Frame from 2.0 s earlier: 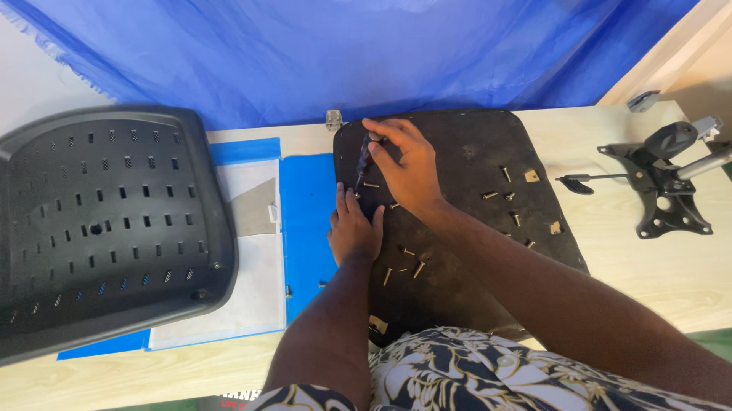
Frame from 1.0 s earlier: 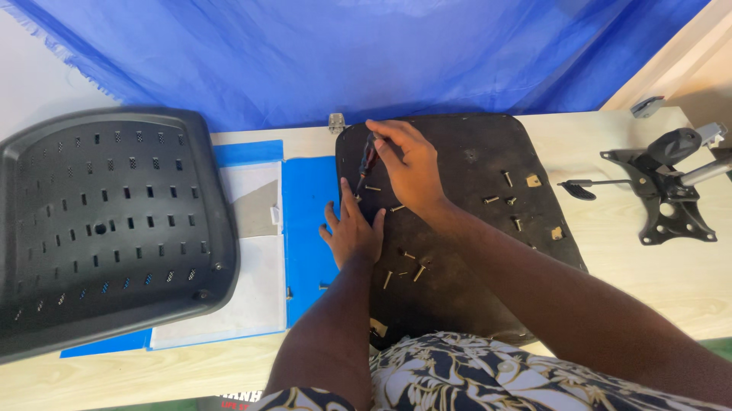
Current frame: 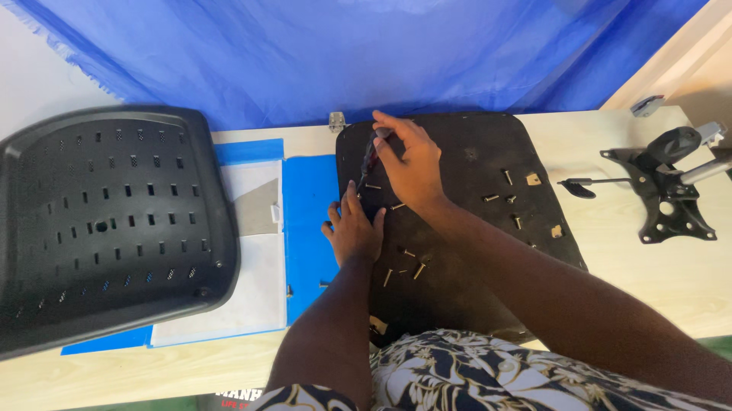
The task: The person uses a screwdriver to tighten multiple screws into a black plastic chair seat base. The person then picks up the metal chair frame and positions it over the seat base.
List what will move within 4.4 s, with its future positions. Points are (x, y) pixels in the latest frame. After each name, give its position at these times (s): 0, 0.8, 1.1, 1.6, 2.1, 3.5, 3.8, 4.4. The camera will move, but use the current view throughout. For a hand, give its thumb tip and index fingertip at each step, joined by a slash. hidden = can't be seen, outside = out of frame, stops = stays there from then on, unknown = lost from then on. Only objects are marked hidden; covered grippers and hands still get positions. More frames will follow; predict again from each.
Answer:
right hand: (378, 140)/(376, 115) (369, 143)/(368, 124) (375, 140)/(367, 121) (367, 143)/(367, 122) (366, 146)/(366, 126) (371, 143)/(365, 121) (366, 149)/(364, 129) (367, 142)/(365, 121)

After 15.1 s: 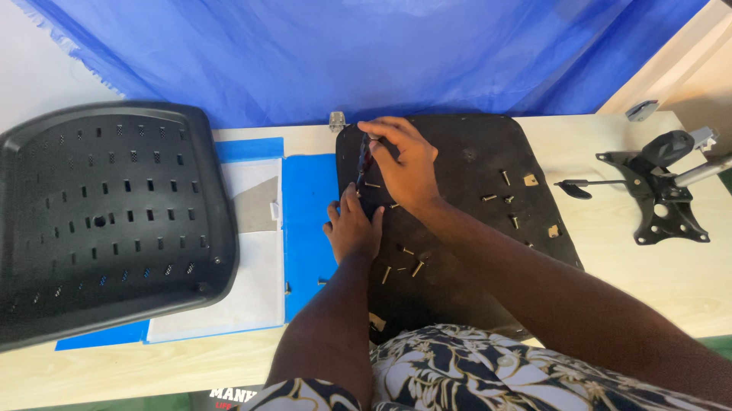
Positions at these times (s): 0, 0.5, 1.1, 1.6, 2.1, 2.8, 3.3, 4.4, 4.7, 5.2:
right hand: (373, 142)/(363, 122) (377, 139)/(367, 120) (370, 140)/(369, 122) (373, 138)/(364, 121) (375, 138)/(367, 122) (363, 146)/(359, 126) (363, 144)/(363, 122) (364, 153)/(355, 128) (360, 151)/(355, 132) (358, 148)/(352, 130)

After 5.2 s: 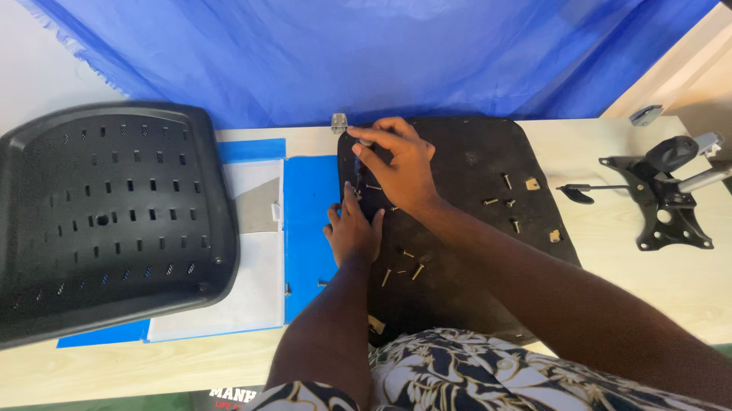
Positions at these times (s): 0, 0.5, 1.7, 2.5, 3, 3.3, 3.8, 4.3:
right hand: (361, 150)/(355, 131) (365, 143)/(361, 122) (375, 135)/(372, 112) (363, 136)/(361, 115) (362, 134)/(359, 116) (368, 122)/(358, 107) (368, 127)/(362, 108) (361, 131)/(359, 111)

